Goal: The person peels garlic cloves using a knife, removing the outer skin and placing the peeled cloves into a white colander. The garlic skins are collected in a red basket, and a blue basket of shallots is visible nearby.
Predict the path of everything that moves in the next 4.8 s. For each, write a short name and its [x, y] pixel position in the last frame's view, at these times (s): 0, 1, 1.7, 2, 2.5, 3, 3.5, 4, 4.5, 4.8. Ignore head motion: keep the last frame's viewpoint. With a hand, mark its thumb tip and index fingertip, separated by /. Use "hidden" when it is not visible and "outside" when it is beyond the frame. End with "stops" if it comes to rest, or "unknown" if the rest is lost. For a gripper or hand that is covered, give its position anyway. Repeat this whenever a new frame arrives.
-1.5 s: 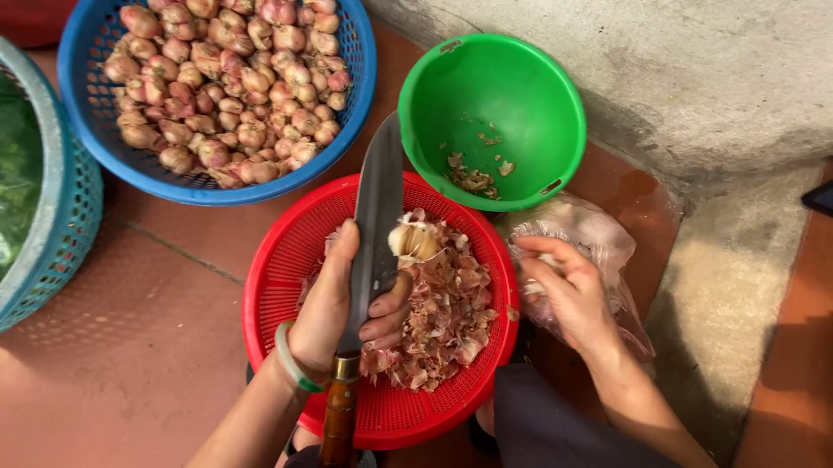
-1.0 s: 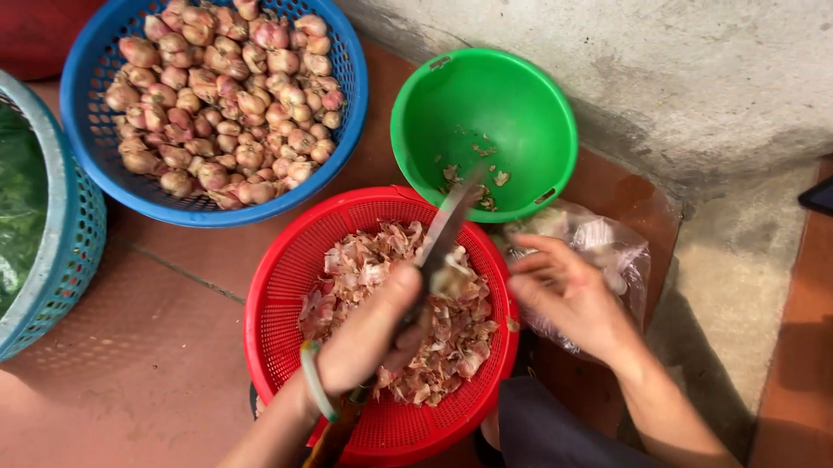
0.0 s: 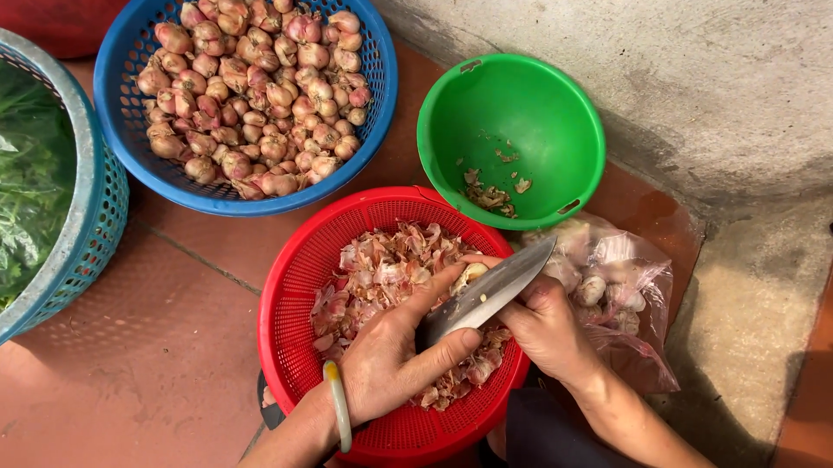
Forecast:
large knife with wooden handle: [449, 316] [445, 316] [444, 283] [438, 286] [448, 309] [436, 306] [420, 314] [437, 305] [412, 291] [392, 285]
garlic bulb / bunch of cloves: [474, 277] [469, 270] [447, 256] [443, 260] [469, 261] [461, 280] [459, 287] [456, 293] [458, 295] [469, 286]
left hand: [470, 338]/[461, 264] [462, 335]/[462, 257] [461, 301]/[447, 275] [458, 306]/[434, 266] [463, 331]/[461, 283] [450, 313]/[452, 279] [427, 302]/[448, 285] [450, 310]/[453, 280] [424, 287]/[424, 261] [408, 278]/[379, 239]
right hand: [474, 291]/[461, 261] [474, 281]/[460, 252] [460, 284]/[449, 282] [454, 282]/[442, 279] [492, 251]/[457, 258] [492, 262]/[476, 251] [481, 296]/[466, 266] [471, 287]/[452, 276] [474, 287]/[439, 264] [485, 274]/[467, 261]

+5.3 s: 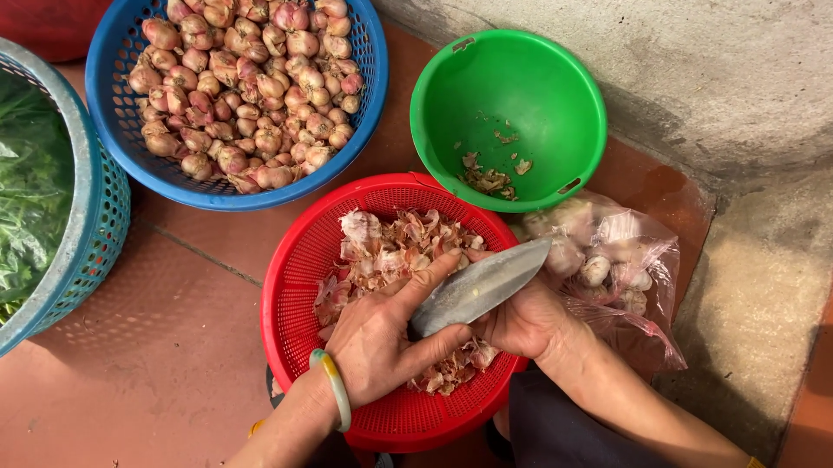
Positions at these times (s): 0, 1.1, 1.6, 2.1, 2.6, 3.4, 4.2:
large knife with wooden handle: [440, 309] [434, 304] [439, 309] [427, 310] [430, 318] [432, 319] [421, 309]
left hand: [462, 335]/[451, 252] [440, 330]/[444, 257] [456, 339]/[457, 271] [426, 319]/[441, 251] [431, 316]/[461, 266] [433, 324]/[461, 274] [430, 313]/[446, 260]
right hand: [472, 254]/[458, 258] [483, 270]/[468, 262] [477, 272]/[463, 273] [484, 286]/[473, 249] [479, 278]/[460, 242] [489, 307]/[465, 245] [465, 277]/[455, 266]

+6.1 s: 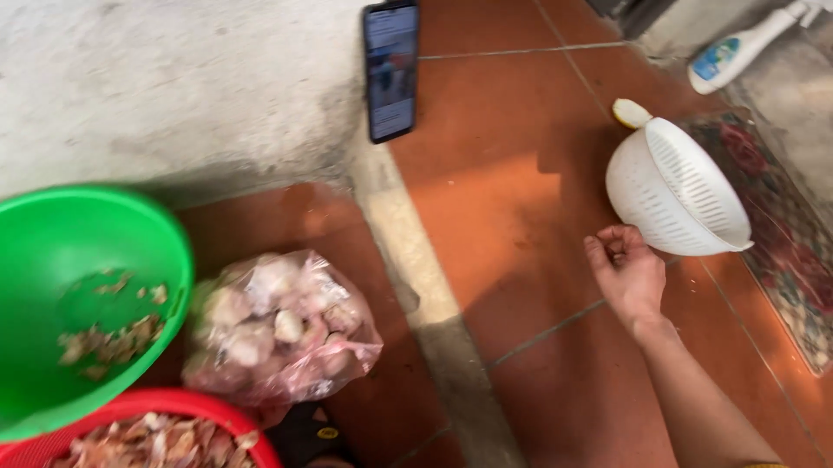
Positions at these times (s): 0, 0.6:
white plastic colander: [677, 189] [566, 232]
right hand: [593, 240]/[605, 237] [574, 329]/[579, 324]

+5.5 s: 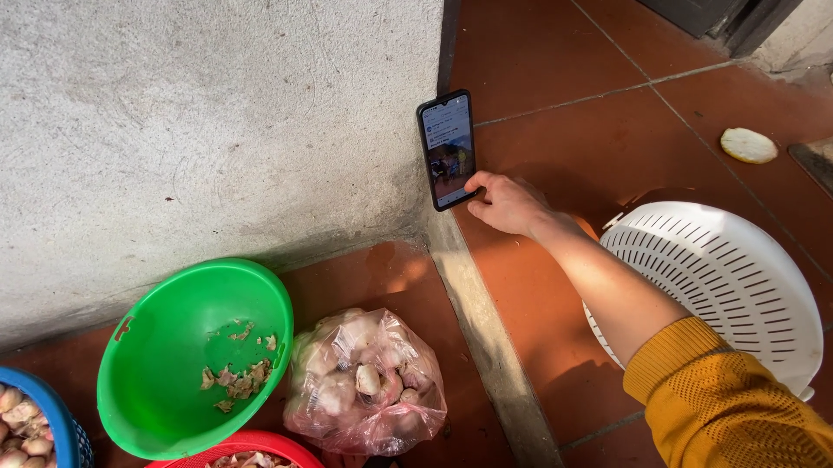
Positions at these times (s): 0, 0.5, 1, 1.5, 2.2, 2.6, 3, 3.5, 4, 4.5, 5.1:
garlic bulb / bunch of cloves: hidden [437, 304] [355, 394] [300, 454] outside outside outside outside outside outside outside
right hand: [474, 205]/[469, 192] [435, 295]/[417, 284] [364, 395]/[348, 375] outside outside outside outside outside outside outside outside

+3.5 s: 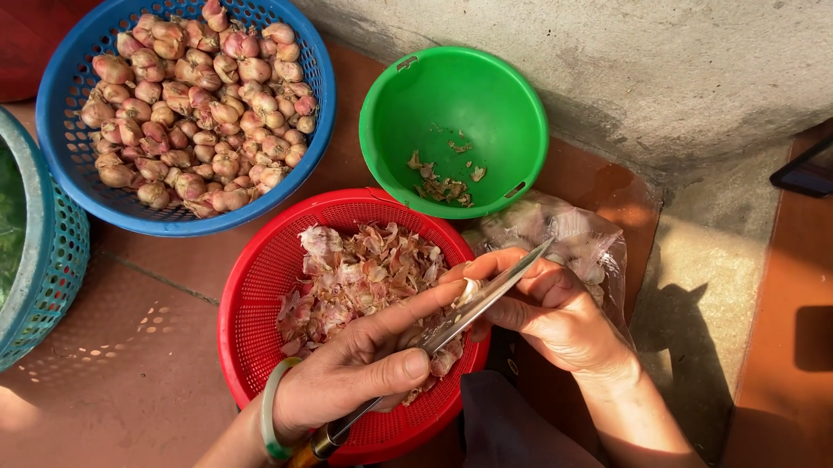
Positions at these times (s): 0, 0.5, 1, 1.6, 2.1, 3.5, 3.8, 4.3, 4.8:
large knife with wooden handle: [440, 338] [430, 335] [419, 343] [428, 355] [434, 357] [432, 346] [432, 345] [424, 344] [435, 342]
garlic bulb / bunch of cloves: [470, 291] [462, 288] [454, 285] [460, 313] [461, 310] [470, 316] [465, 311] stops
left hand: [421, 360]/[458, 287] [427, 353]/[451, 293] [423, 360]/[444, 294] [428, 374]/[450, 307] [427, 379]/[447, 300] [429, 364]/[452, 301] [432, 364]/[451, 297] [420, 359]/[447, 307] [441, 366]/[453, 300]
right hand: [487, 305]/[468, 278] [467, 301]/[450, 275] [460, 324]/[442, 266] [466, 355]/[432, 289] [479, 346]/[434, 279] [482, 296]/[460, 332] [473, 286]/[461, 334] [466, 291]/[451, 319] [466, 286]/[467, 316]

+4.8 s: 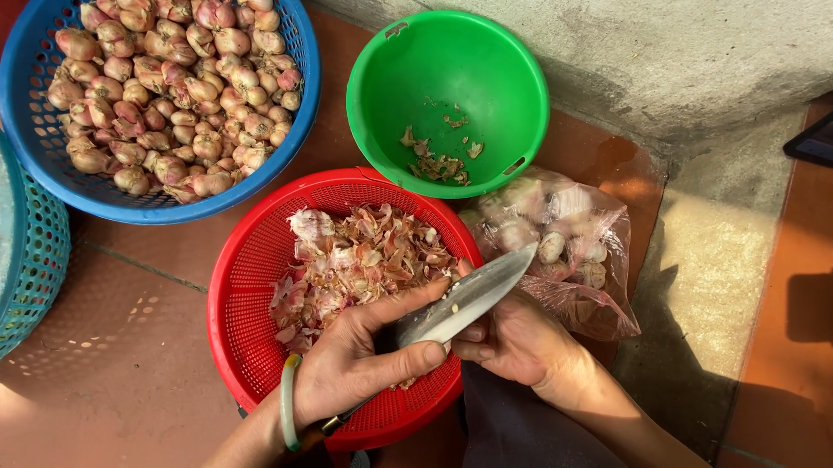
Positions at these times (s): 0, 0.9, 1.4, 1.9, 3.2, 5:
large knife with wooden handle: [429, 328] [432, 337] [430, 337] [402, 299] [425, 329] [421, 319]
garlic bulb / bunch of cloves: [461, 289] [464, 280] [464, 284] [455, 305] [464, 288] [470, 289]
left hand: [435, 353]/[448, 284] [443, 369]/[450, 280] [448, 369]/[448, 285] [412, 326]/[421, 262] [410, 348]/[449, 285] [413, 341]/[437, 276]
right hand: [462, 268]/[463, 298] [473, 263]/[451, 268] [466, 265]/[457, 281] [475, 299]/[452, 282] [476, 292]/[464, 270] [455, 307]/[441, 287]

